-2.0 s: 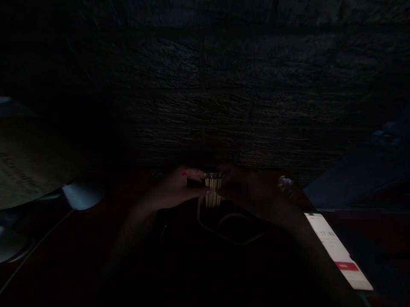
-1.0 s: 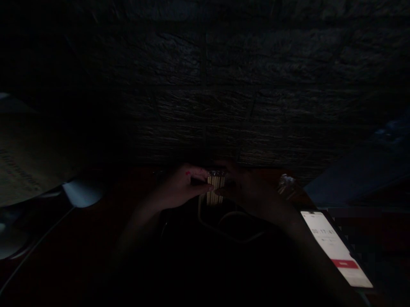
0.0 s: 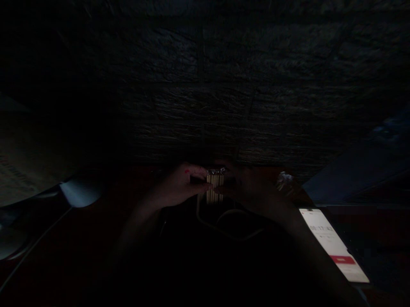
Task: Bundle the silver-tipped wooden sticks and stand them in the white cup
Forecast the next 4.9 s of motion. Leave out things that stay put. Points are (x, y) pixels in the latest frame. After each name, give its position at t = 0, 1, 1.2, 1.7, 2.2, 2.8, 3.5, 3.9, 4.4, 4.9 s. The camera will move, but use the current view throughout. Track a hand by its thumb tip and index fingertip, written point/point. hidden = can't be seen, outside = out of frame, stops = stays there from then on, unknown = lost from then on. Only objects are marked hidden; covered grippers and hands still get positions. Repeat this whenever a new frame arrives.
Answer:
right hand: (217, 187)/(211, 163) (219, 189)/(213, 172) (222, 187)/(214, 170) (225, 185)/(218, 175) (231, 183)/(222, 171) (231, 186)/(221, 176) (228, 184)/(218, 172) (225, 186)/(216, 174) (221, 187)/(220, 187) (225, 187)/(221, 185)

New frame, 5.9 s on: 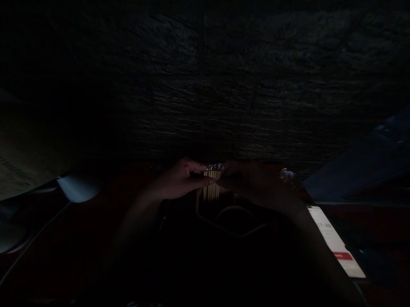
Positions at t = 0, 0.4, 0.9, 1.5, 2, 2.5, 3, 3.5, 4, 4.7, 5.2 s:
left hand: (215, 180)/(215, 185) (215, 182)/(214, 185) (212, 181)/(215, 176) (216, 182)/(219, 176) (216, 180)/(219, 179) (214, 183)/(218, 180) (214, 183)/(216, 184) (216, 182)/(220, 177) (216, 183)/(220, 181) (212, 183)/(219, 178) (215, 182)/(220, 178)

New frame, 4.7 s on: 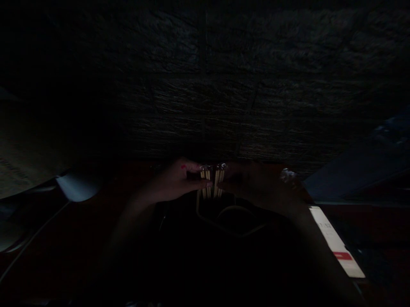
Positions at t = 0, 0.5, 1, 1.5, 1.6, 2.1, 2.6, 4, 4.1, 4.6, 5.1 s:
left hand: (213, 183)/(219, 177) (215, 182)/(220, 177) (213, 179)/(217, 173) (215, 179)/(220, 173) (215, 179)/(221, 173) (213, 182)/(216, 175) (210, 178)/(212, 172) (212, 180)/(214, 174) (213, 181)/(214, 175) (217, 185)/(223, 172) (218, 186)/(225, 172)
right hand: (223, 184)/(219, 184) (218, 185)/(217, 183) (220, 182)/(217, 180) (221, 180)/(216, 177) (221, 180)/(217, 177) (222, 183)/(217, 168) (218, 180)/(216, 150) (219, 178)/(215, 155) (220, 179)/(216, 156) (226, 183)/(220, 160) (227, 181)/(219, 161)

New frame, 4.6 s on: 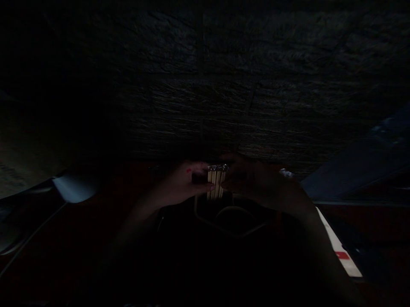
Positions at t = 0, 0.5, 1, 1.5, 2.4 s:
right hand: (225, 183)/(218, 160) (226, 182)/(218, 162) (232, 178)/(227, 154) (233, 179)/(225, 157) (228, 182)/(219, 162)

